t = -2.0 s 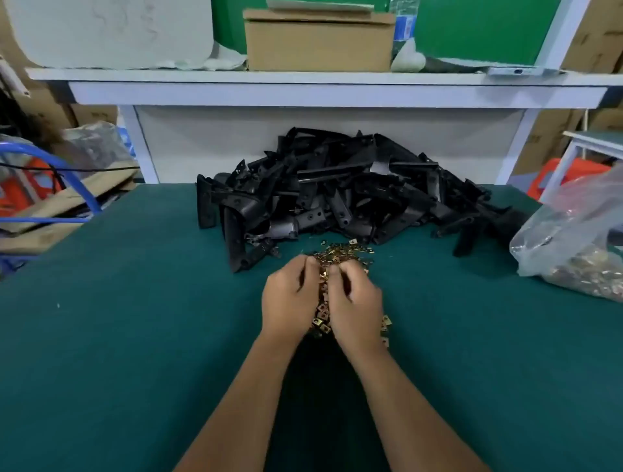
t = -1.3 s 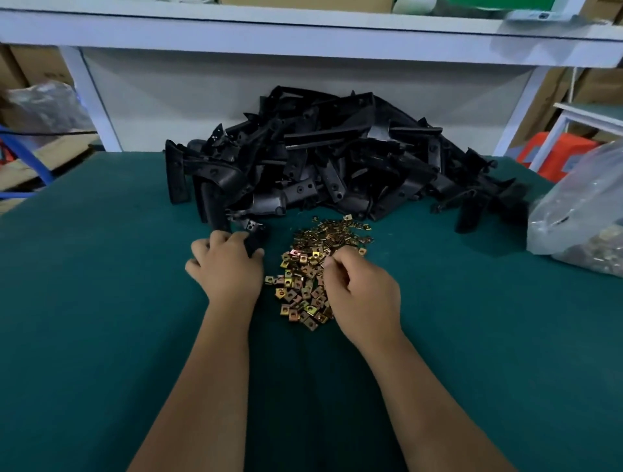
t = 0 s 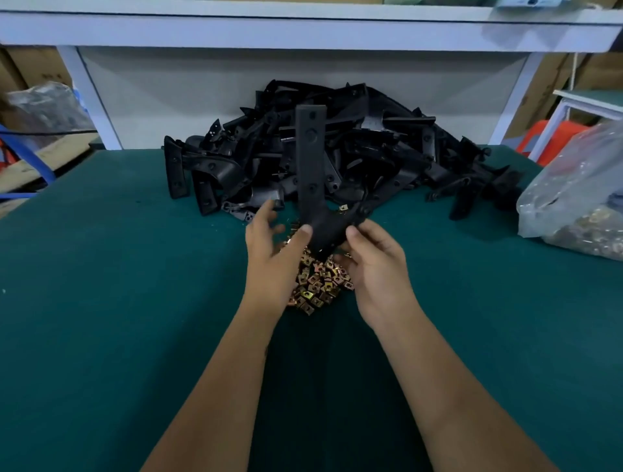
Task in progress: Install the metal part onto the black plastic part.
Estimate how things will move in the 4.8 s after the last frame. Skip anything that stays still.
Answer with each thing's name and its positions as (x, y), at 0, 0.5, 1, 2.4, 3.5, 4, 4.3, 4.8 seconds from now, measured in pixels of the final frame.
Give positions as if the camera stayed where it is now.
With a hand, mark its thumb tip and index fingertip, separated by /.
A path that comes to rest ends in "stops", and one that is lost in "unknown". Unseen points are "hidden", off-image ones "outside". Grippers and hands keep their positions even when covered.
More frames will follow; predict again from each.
black plastic bracket: (313, 200) (229, 220) (260, 223) (277, 221) (277, 222) (278, 223) (278, 222) (284, 220)
left hand: (306, 223)/(280, 197) (263, 224)/(258, 220) (289, 225)/(282, 226) (310, 236)/(300, 226) (311, 237)/(302, 228) (312, 238)/(302, 230) (313, 238)/(303, 229) (315, 239)/(307, 228)
right hand: (344, 232)/(339, 222) (342, 255)/(344, 235) (330, 253)/(324, 251) (338, 235)/(343, 221) (330, 238)/(339, 223) (336, 233)/(336, 222) (339, 234)/(343, 219) (340, 233)/(339, 228)

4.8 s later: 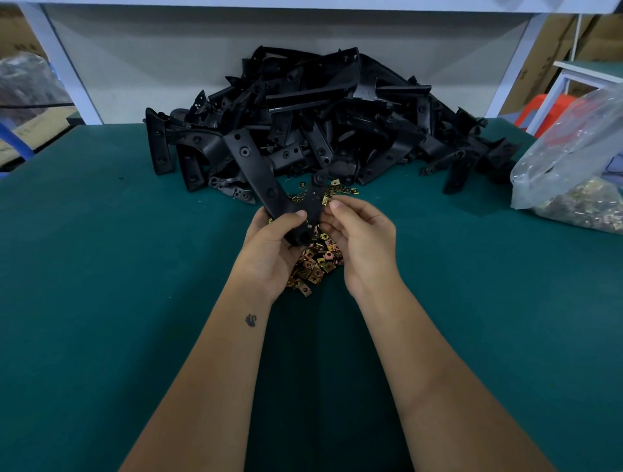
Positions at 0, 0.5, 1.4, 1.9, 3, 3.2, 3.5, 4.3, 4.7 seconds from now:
black plastic bracket: (271, 192) (270, 192) (277, 191) (266, 189) (247, 197) (247, 198) (246, 197) (236, 200) (237, 200)
brass metal clip: (327, 200) (323, 202) (319, 205) (312, 198) (289, 191) (288, 190) (288, 189) (274, 187) (276, 187)
left hand: (305, 212)/(297, 202) (302, 207)/(296, 199) (312, 210)/(304, 197) (299, 201)/(297, 198) (279, 199)/(276, 202) (278, 198)/(276, 203) (277, 199)/(275, 205) (267, 199)/(269, 205) (268, 199)/(269, 205)
right hand: (330, 207)/(330, 201) (325, 207)/(325, 202) (315, 208)/(319, 210) (327, 195)/(315, 198) (312, 232)/(307, 221) (308, 229)/(309, 213) (315, 222)/(307, 223) (339, 221)/(324, 209) (305, 241)/(313, 240)

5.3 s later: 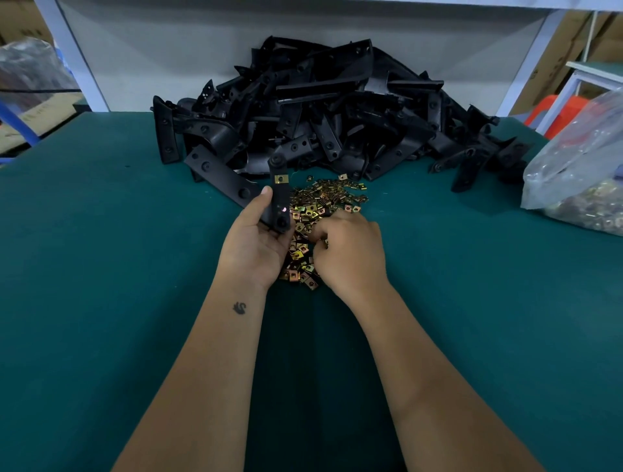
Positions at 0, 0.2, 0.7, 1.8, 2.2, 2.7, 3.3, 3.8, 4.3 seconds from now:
black plastic bracket: (243, 192) (244, 192) (242, 193) (258, 187) (259, 188) (263, 187) (263, 188) (268, 187) (275, 187)
brass metal clip: (281, 179) (282, 179) (281, 180) (301, 175) (301, 176) (305, 178) (305, 177) (312, 180) (318, 186)
brass metal clip: hidden hidden hidden (316, 203) (318, 205) (315, 208) (313, 209) (315, 210) (317, 217)
left hand: (273, 190)/(276, 196) (274, 191)/(277, 197) (273, 191)/(278, 195) (295, 203)/(292, 189) (295, 203)/(289, 193) (297, 204)/(295, 189) (297, 203)/(294, 191) (302, 204)/(296, 196) (303, 212)/(307, 194)
right hand: (319, 238)/(310, 234) (299, 242)/(316, 246) (299, 239)/(300, 237) (315, 211)/(314, 197) (320, 208)/(316, 200) (316, 211)/(320, 198) (317, 209)/(322, 194) (314, 212)/(321, 193) (316, 218)/(320, 188)

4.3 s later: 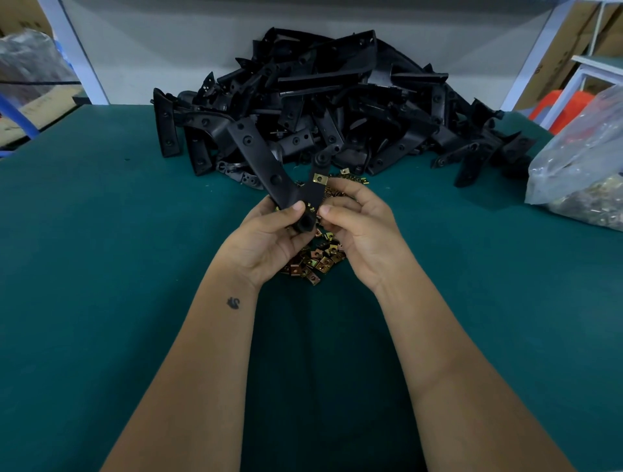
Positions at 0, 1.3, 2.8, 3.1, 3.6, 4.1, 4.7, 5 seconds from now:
black plastic bracket: (276, 180) (280, 179) (260, 176) (266, 177) (264, 183) (273, 178) stops
brass metal clip: (320, 179) (327, 179) (305, 182) (311, 183) (304, 177) (317, 182) (323, 189) (324, 189)
brass metal clip: (319, 211) hidden hidden hidden (300, 209) (307, 214) (310, 221) (311, 222)
left hand: (306, 205)/(309, 187) (314, 209)/(312, 183) (289, 195)/(287, 191) (294, 193)/(295, 189) (290, 185)/(305, 193) (298, 187)/(310, 187) (306, 192)/(307, 186) (306, 194)/(311, 187)
right hand: (318, 212)/(322, 182) (313, 207)/(326, 181) (295, 214)/(294, 210) (297, 214)/(298, 212) (302, 210)/(301, 208) (318, 194)/(313, 193) (325, 197)/(326, 193) (326, 196)/(327, 194)

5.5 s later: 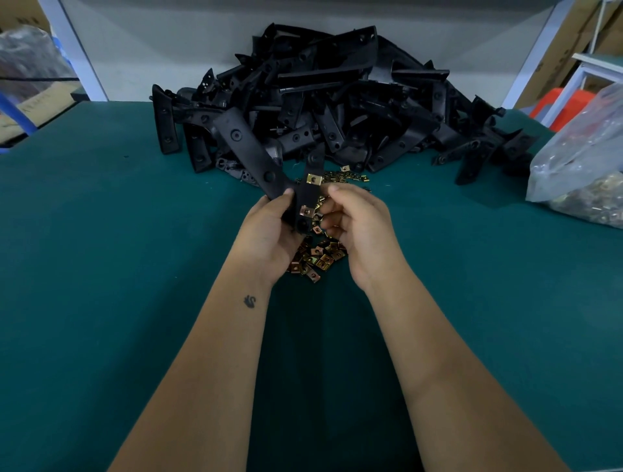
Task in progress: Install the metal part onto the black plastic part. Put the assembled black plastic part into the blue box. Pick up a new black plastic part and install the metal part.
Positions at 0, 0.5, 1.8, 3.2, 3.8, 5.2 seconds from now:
black plastic bracket: (271, 177) (281, 173) outside hidden hidden hidden
black plastic bracket: (331, 76) (331, 76) (331, 76) (331, 76) (331, 76) (322, 152)
brass metal clip: (314, 180) (342, 160) hidden hidden hidden hidden
left hand: (293, 190)/(301, 187) (308, 181)/(311, 173) outside (310, 225)/(303, 206) (274, 199)/(276, 180) (321, 183)/(317, 161)
right hand: (327, 192)/(320, 188) (322, 185)/(319, 185) outside (370, 216)/(365, 220) (365, 221)/(357, 221) (337, 162)/(337, 136)

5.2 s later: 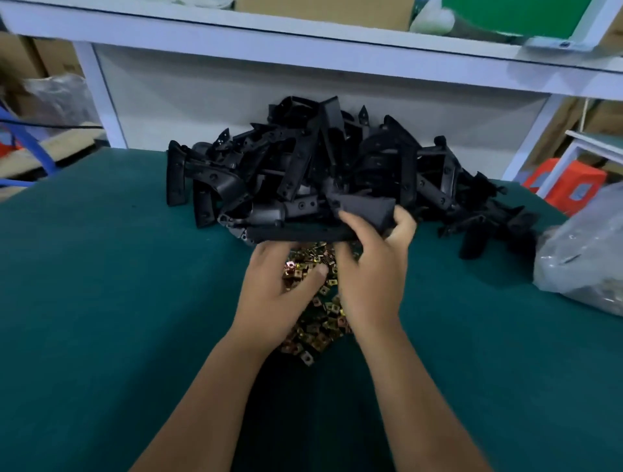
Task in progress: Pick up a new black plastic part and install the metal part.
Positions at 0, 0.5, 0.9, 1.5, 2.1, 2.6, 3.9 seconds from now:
black plastic bracket: (326, 228) (246, 238) (221, 241) (227, 254) (245, 249) (254, 257) (277, 242)
brass metal clip: hidden hidden hidden hidden (318, 272) (328, 262) (316, 263)
left hand: (323, 262)/(320, 237) (241, 241)/(247, 232) (235, 238)/(232, 231) (282, 253)/(244, 240) (297, 267)/(265, 232) (302, 269)/(274, 241) (302, 261)/(318, 256)
right hand: (340, 238)/(342, 212) (351, 273)/(338, 266) (318, 290)/(316, 285) (291, 291)/(304, 284) (317, 275)/(315, 266) (333, 262)/(326, 258) (320, 273)/(320, 259)

